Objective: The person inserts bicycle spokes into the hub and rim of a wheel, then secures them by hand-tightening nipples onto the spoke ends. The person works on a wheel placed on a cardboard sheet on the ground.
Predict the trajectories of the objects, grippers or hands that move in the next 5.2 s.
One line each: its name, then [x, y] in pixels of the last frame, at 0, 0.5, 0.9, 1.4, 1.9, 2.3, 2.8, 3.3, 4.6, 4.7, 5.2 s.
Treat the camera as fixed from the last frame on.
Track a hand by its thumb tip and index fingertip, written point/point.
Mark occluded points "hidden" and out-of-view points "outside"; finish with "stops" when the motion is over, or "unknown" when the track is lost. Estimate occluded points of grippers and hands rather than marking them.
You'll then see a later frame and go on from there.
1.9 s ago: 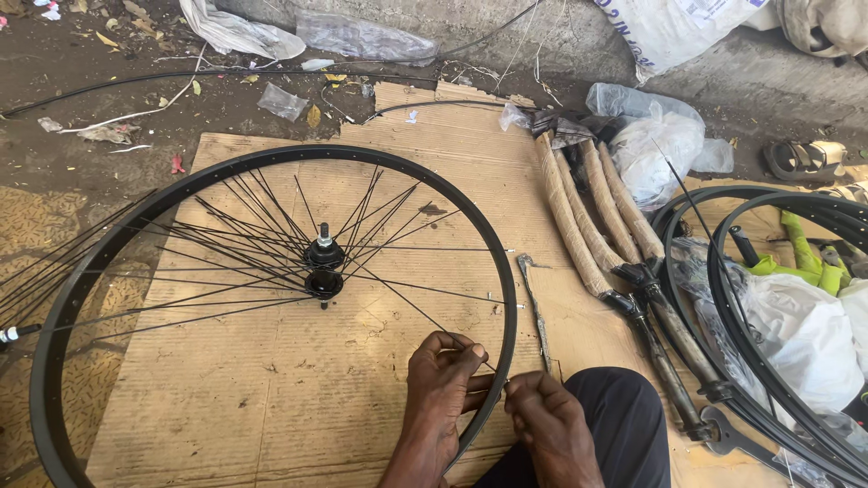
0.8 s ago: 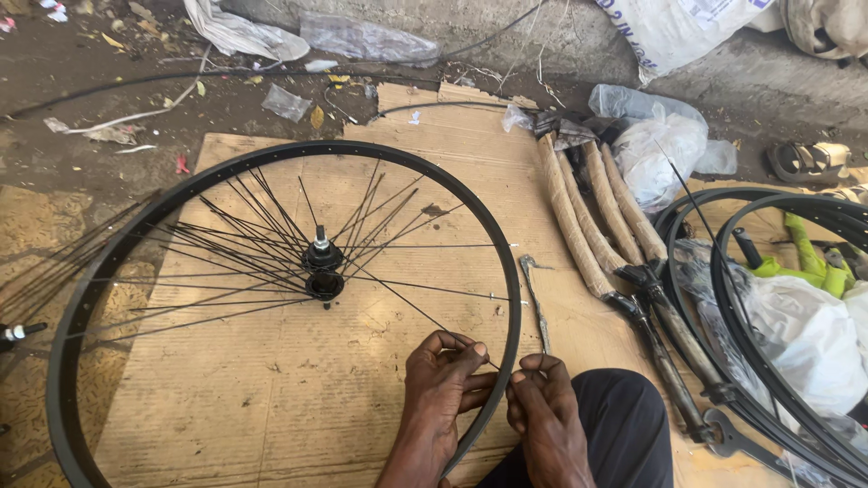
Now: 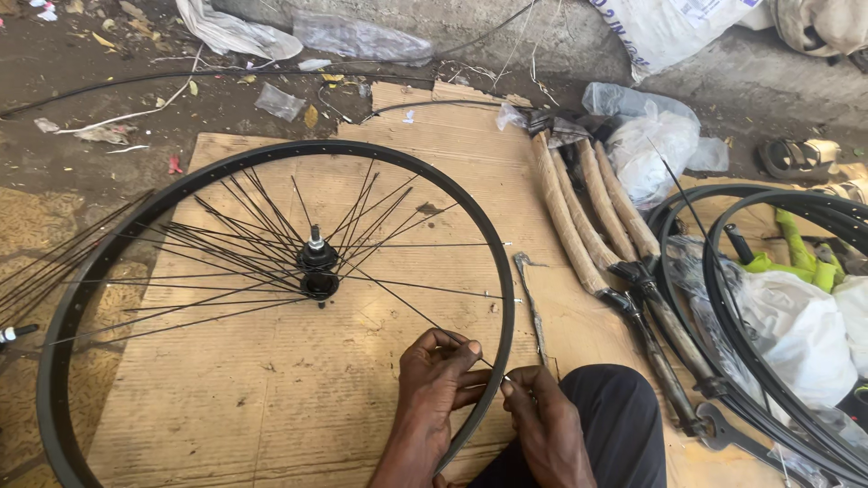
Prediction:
handful of silver spoke nipples: [507, 380] [511, 381] [521, 396] [535, 415] [512, 383] [518, 392] [525, 405] [522, 408] hidden hidden hidden
right hand: [510, 386]/[509, 393] [515, 385]/[510, 387] [521, 394]/[514, 378] [537, 368]/[514, 385] [520, 382]/[516, 376] [513, 390]/[511, 385] [530, 364]/[515, 374] [514, 379]/[519, 365] [517, 373]/[513, 373] [517, 376]/[519, 367] [519, 355]/[499, 396]

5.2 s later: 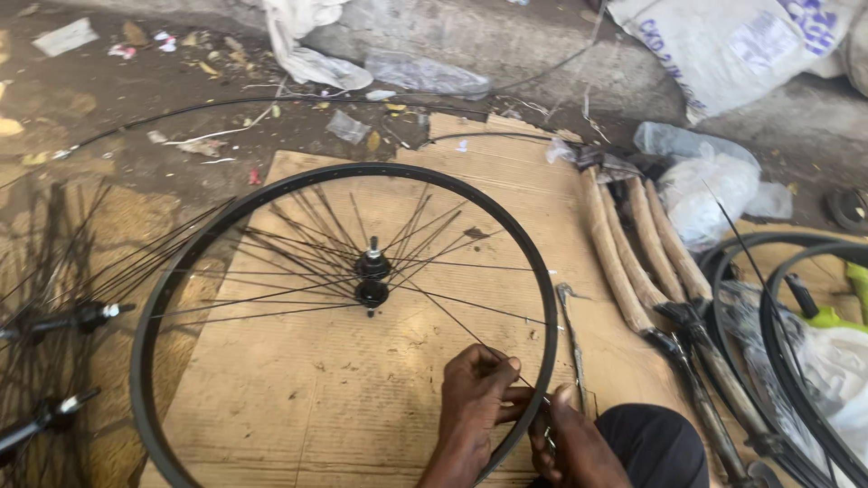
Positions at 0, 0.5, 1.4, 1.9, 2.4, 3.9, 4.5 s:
black spoked bicycle wheel: [364, 290] [369, 289] [380, 293] [381, 287] [378, 288] stops
handful of silver spoke nipples: hidden hidden hidden hidden hidden [586, 375] [598, 419]
left hand: [516, 364]/[511, 370] [357, 284]/[340, 251] [362, 294]/[352, 278] [340, 285]/[347, 271] [404, 303]/[397, 305] [532, 361]/[528, 374] [516, 343]/[519, 355]
right hand: [558, 383]/[535, 422] [538, 386]/[535, 403] [563, 364]/[573, 386] [567, 344]/[558, 381] [553, 358]/[561, 390] [605, 330]/[563, 346] [603, 388]/[590, 379]

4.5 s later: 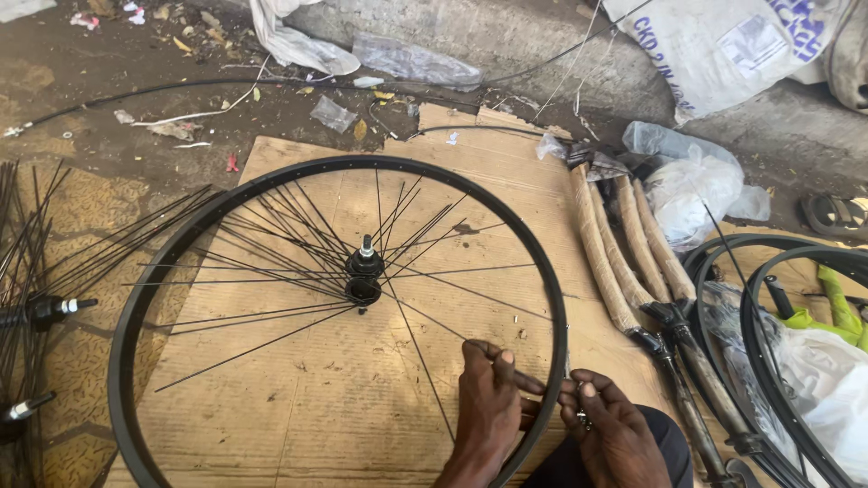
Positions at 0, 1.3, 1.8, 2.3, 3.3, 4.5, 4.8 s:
handful of silver spoke nipples: [583, 418] [571, 393] [575, 402] [574, 403] [556, 414] [562, 454] [560, 452]
left hand: [504, 344]/[506, 355] [507, 364]/[496, 348] [529, 383]/[530, 370] [530, 379]/[529, 365] [509, 363]/[506, 351] [519, 371]/[506, 359] [519, 371]/[506, 360]
right hand: [589, 386]/[575, 377] [552, 401]/[549, 393] [553, 406]/[548, 395] [553, 399]/[549, 399] [540, 421]/[537, 393] [557, 406]/[542, 423] [551, 409]/[539, 421]

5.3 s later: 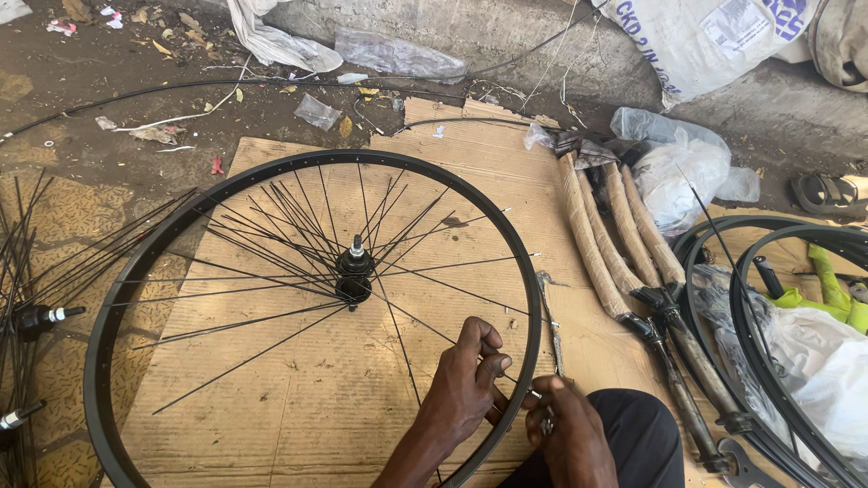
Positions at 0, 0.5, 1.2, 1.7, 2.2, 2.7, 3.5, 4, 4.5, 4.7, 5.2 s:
handful of silver spoke nipples: [547, 424] [544, 419] hidden hidden hidden [560, 428] [564, 422] [567, 418] [558, 403] stops
left hand: [510, 357]/[497, 347] [507, 356]/[496, 346] [438, 362]/[441, 365] [484, 376]/[481, 387] [501, 360]/[492, 358] [514, 373]/[501, 373] [506, 374]/[494, 374] [496, 345]/[495, 361] [498, 349]/[495, 363] [497, 351]/[495, 365] [523, 385]/[522, 363]
right hand: [559, 380]/[536, 385] [541, 381]/[540, 377] [542, 370]/[529, 381] [582, 369]/[561, 369] [574, 378]/[561, 373] [564, 398]/[555, 386] [537, 411]/[533, 402] [538, 410]/[542, 400] [529, 407]/[538, 404] [532, 404]/[541, 399] [528, 408]/[527, 400]

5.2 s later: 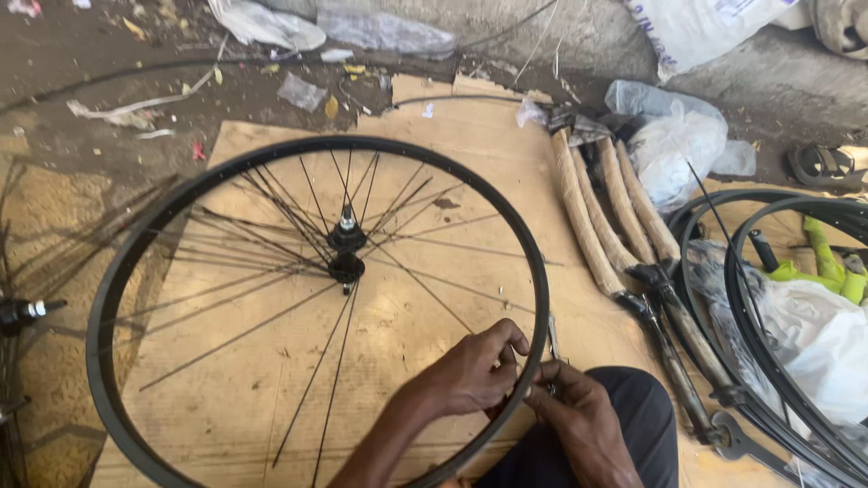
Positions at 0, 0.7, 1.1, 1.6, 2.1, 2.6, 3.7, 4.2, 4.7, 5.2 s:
handful of silver spoke nipples: [549, 389] [554, 394] [557, 396] [559, 401] [555, 401] hidden [549, 412] hidden hidden hidden
left hand: [519, 370]/[518, 348] [538, 373]/[527, 325] [527, 371]/[522, 329] [511, 352]/[519, 338] [476, 320]/[456, 308] [496, 341]/[487, 343] [494, 346]/[485, 349] [493, 344]/[485, 352] [486, 337]/[485, 351] [484, 335]/[484, 354]
right hand: [525, 393]/[523, 385] [531, 383]/[526, 380] [530, 386]/[528, 385] [530, 385]/[527, 385] [525, 386]/[527, 383] [537, 370]/[523, 387] [517, 392]/[527, 376] [519, 379]/[521, 386] [520, 385]/[523, 385] [523, 388]/[524, 384]

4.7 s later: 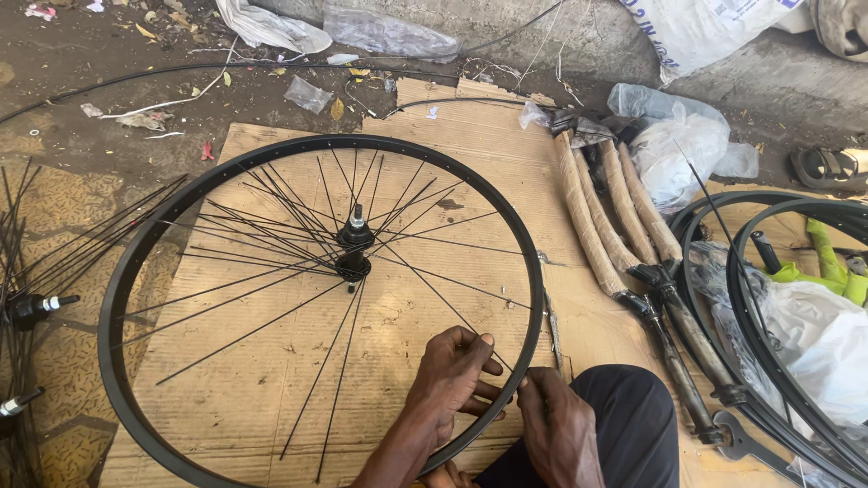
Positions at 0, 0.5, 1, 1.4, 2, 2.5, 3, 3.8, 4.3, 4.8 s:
black spoked bicycle wheel: [346, 270] [346, 270] [347, 267] [348, 266] [345, 265] [350, 266] [352, 260] [369, 242] [295, 279] [299, 282]
left hand: [490, 335]/[489, 349] [488, 333]/[488, 352] [374, 318]/[344, 262] [361, 326]/[329, 299] [381, 349]/[359, 316] [459, 316]/[446, 280] [309, 262]/[316, 240] [353, 208]/[378, 228] [268, 258]/[294, 255] [328, 271]/[321, 277]
right hand: [524, 384]/[527, 383] [527, 387]/[528, 383] [519, 374]/[540, 348] [518, 375]/[540, 347] [523, 356]/[551, 320] [529, 358]/[549, 319] [535, 359]/[548, 330] [534, 330]/[535, 303] [504, 289]/[499, 278] [499, 289]/[495, 284]

